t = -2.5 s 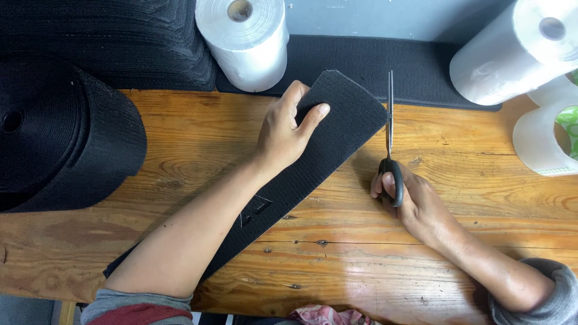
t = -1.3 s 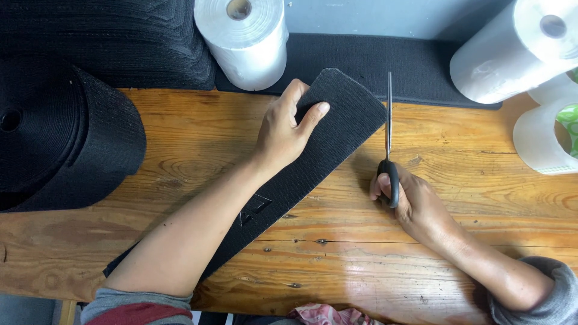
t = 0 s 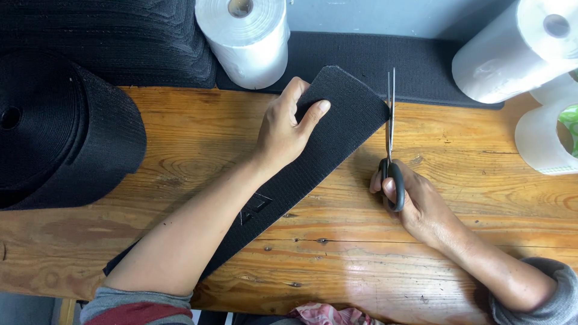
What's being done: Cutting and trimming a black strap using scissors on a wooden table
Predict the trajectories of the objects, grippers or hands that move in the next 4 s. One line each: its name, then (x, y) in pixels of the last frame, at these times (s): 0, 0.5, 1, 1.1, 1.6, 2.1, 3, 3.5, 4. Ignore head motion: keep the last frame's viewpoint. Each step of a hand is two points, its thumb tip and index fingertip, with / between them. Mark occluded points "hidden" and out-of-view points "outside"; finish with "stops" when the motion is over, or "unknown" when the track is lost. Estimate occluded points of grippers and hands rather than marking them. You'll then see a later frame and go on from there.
right hand: (386, 176)/(375, 189) (386, 175)/(374, 189) (387, 173)/(374, 190) (386, 174)/(373, 189) (382, 172)/(372, 189) (388, 175)/(372, 193) (379, 181)/(387, 193) (388, 176)/(378, 185) (383, 175)/(381, 187)

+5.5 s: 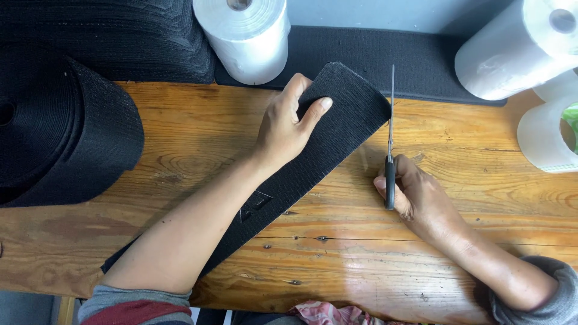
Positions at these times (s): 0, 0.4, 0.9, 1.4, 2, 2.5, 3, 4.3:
black-handled scissors: (390, 146) (400, 139) (393, 144) stops
right hand: (375, 180)/(386, 182) (397, 168)/(382, 183) (386, 175)/(382, 182) (385, 173)/(379, 181) (394, 169)/(368, 189) (392, 174)/(378, 188) (387, 176)/(377, 188) (380, 175)/(382, 190)

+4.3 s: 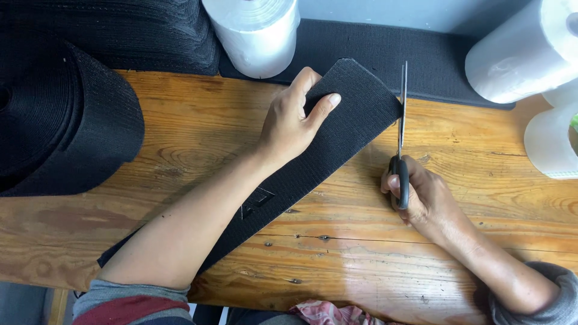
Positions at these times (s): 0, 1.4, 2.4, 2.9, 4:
black-handled scissors: (400, 145) (438, 115) (437, 93) (449, 92) (430, 145)
left hand: (337, 94)/(324, 93) (340, 102)/(325, 100) (343, 106)/(326, 101) (344, 105)/(329, 101) (344, 106)/(338, 101)
right hand: (386, 175)/(386, 191) (422, 147)/(428, 140) (443, 125)/(453, 114) (456, 124)/(469, 110) (432, 175)/(447, 180)

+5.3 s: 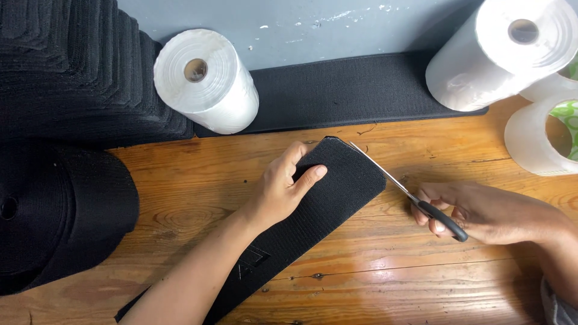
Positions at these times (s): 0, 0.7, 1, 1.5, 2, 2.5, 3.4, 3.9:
black strap with logo: (262, 250) (261, 251) (262, 251) (258, 254) (255, 254) (256, 252) (273, 220) (145, 175)
black-handled scissors: (411, 196) (405, 192) (404, 192) (427, 145) (444, 158) (449, 164) (459, 179) (459, 179)
left hand: (321, 168)/(315, 164) (322, 167)/(318, 165) (323, 167)/(317, 166) (322, 168)/(312, 171) (324, 171)/(312, 165) (327, 170)/(314, 154) (307, 169)/(280, 121) outside
right hand: (424, 220)/(426, 229) (417, 220)/(426, 225) (414, 230)/(436, 220) (444, 180)/(463, 173) (484, 187)/(495, 169) (387, 177)/(387, 158) (407, 116)/(432, 108) (318, 265)/(291, 201)

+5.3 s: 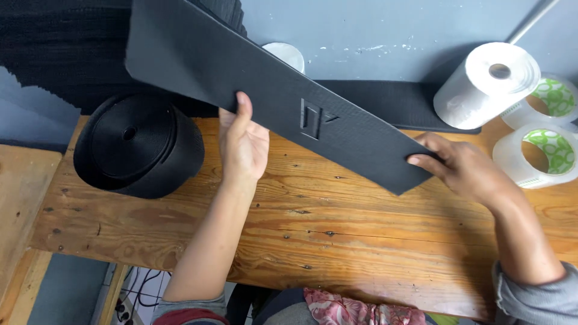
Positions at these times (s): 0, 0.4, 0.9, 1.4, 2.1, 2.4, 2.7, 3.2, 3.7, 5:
black strap with logo: (284, 107) (333, 139) (333, 153) (332, 158) (345, 158) (340, 159) (340, 151) (348, 153) stops
left hand: (242, 96)/(236, 73) (242, 137)/(229, 123) (238, 153)/(235, 142) (230, 153)/(224, 150) (230, 151)/(226, 149) (223, 143)/(220, 150) (224, 142)/(224, 140) (226, 139)/(219, 147) (223, 139)/(216, 144) (222, 139)/(214, 145)
right hand: (414, 160)/(415, 159) (460, 164)/(470, 154) (452, 164)/(453, 155) (454, 166)/(460, 160) (474, 152)/(465, 145) (455, 159)/(462, 157) (459, 163)/(459, 155) (474, 155)/(475, 142) (470, 152)/(476, 141) (472, 153)/(473, 146)

